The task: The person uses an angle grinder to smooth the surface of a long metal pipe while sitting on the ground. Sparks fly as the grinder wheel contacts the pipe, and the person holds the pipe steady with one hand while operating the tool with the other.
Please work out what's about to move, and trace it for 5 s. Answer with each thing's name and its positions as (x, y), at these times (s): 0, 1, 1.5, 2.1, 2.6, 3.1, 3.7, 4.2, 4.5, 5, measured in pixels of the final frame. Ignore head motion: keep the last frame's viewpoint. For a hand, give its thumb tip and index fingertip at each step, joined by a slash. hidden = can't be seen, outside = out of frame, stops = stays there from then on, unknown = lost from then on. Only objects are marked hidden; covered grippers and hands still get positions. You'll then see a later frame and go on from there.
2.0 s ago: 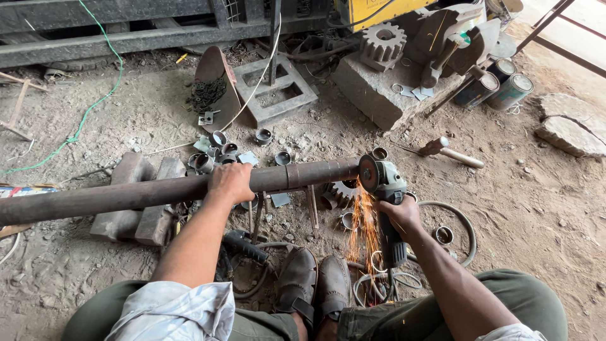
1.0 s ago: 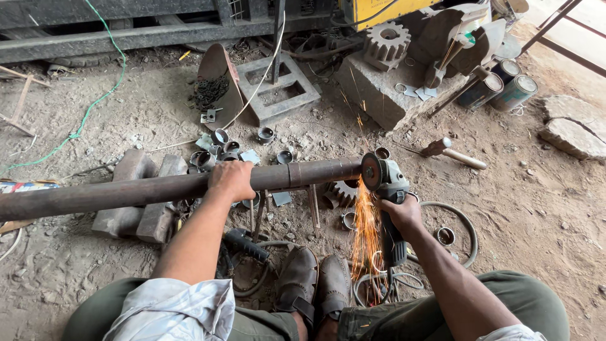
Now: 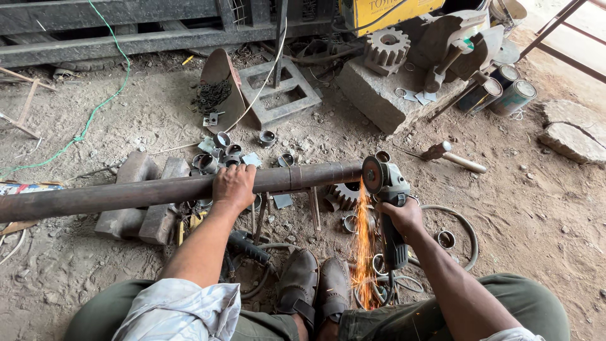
left hand: (249, 189)/(249, 170) (249, 188)/(251, 172) (252, 193)/(253, 174) (248, 189)/(252, 173) (248, 188)/(252, 171) (257, 194)/(254, 174) (258, 197)/(257, 172) (248, 188)/(252, 172) stops

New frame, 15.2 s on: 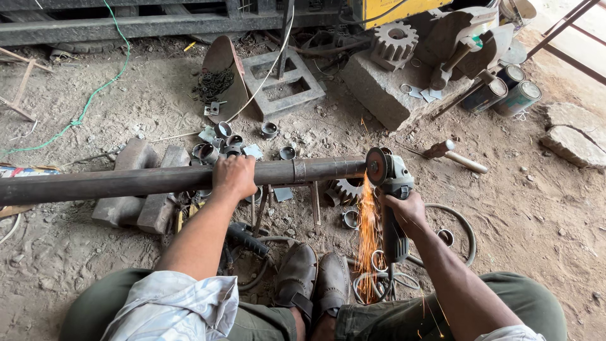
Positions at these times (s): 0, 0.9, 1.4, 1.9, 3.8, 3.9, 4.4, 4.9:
long dark metal pipe: (185, 179) (183, 179) (183, 179) (181, 179) (226, 149) (226, 149) (196, 176) (195, 183)
angle grinder: (393, 198) (393, 202) (393, 202) (395, 200) (421, 199) (416, 206) (386, 208) (386, 212)
left hand: (246, 181)/(249, 168) (250, 183)/(252, 167) (248, 180)/(251, 161) (250, 180)/(252, 162) outside outside/(542, 337) (269, 193)/(276, 149) (253, 197)/(259, 162)
right hand: (380, 197)/(384, 197) (380, 202)/(384, 205) (380, 202)/(381, 204) (381, 197)/(383, 200) (410, 204)/(413, 202) (404, 210)/(406, 205) (374, 208)/(378, 206) (375, 214)/(379, 213)

